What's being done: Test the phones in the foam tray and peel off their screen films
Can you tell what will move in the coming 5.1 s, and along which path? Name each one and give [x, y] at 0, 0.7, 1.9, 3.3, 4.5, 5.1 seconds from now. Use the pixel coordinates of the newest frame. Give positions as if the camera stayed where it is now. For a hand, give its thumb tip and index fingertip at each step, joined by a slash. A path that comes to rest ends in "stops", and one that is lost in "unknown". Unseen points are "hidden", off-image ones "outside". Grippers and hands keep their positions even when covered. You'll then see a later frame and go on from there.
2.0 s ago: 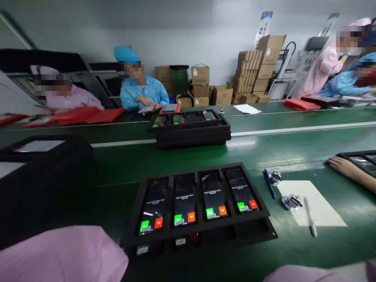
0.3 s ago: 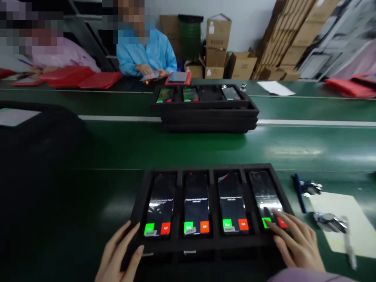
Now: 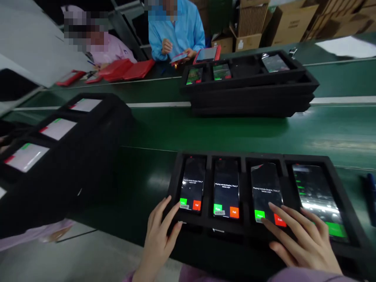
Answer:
left hand: [172, 220]/[178, 202] [173, 190]/[173, 173] [182, 175]/[186, 165] [203, 179]/[207, 170] [212, 180]/[215, 170] [183, 176]/[186, 168]
right hand: [271, 234]/[258, 221] [363, 208]/[353, 187] [307, 187]/[296, 179] [263, 182]/[259, 173] [259, 181]/[255, 175] [256, 183]/[252, 175]

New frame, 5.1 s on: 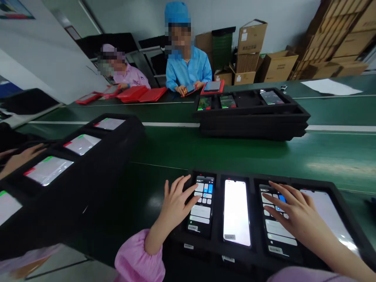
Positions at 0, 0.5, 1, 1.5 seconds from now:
right hand: [269, 204]/[263, 196] [268, 203]/[262, 197] [250, 203]/[245, 196] [248, 201]/[244, 190]

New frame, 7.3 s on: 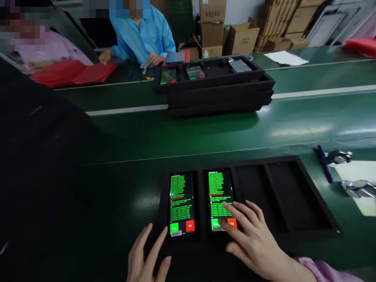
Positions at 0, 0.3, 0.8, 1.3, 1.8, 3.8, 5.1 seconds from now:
left hand: [159, 251]/[162, 228] [168, 239]/[170, 215] [174, 202]/[179, 186] [169, 234]/[168, 212] [173, 233]/[176, 213] [179, 239]/[183, 218] [175, 239]/[168, 216]
right hand: [224, 239]/[219, 221] [237, 219]/[229, 207] [232, 197]/[227, 186] [238, 220]/[229, 207] [235, 227]/[229, 216] [236, 212]/[231, 201] [238, 220]/[230, 214]

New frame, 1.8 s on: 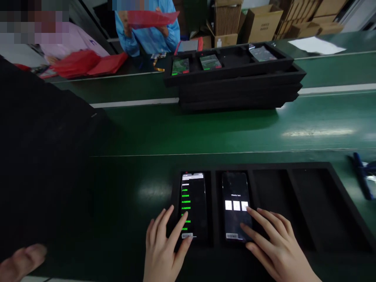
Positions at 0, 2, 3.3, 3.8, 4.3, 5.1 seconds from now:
left hand: [180, 236]/[185, 216] [186, 242]/[191, 222] [182, 242]/[177, 219] [186, 246]/[187, 223] stops
right hand: [249, 240]/[242, 226] [252, 224]/[245, 210] [254, 234]/[244, 225] [247, 239]/[241, 228] [249, 245]/[241, 239] [250, 244]/[241, 240]

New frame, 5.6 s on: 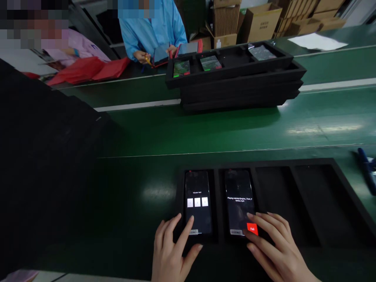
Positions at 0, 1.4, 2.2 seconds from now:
left hand: [193, 239]/[193, 216] [179, 240]/[172, 216] [197, 185]/[191, 175]
right hand: [254, 237]/[245, 234] [264, 232]/[254, 229] [251, 182]/[254, 171]

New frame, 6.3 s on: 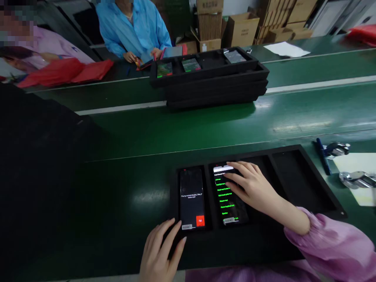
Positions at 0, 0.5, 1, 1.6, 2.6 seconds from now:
left hand: [179, 239]/[181, 222] [179, 243]/[181, 227] [184, 189]/[184, 177] [182, 190]/[185, 181] [180, 194]/[184, 184]
right hand: [229, 181]/[225, 177] [232, 175]/[227, 173] [216, 183]/[217, 175] [220, 182]/[219, 177] [219, 184]/[218, 181]

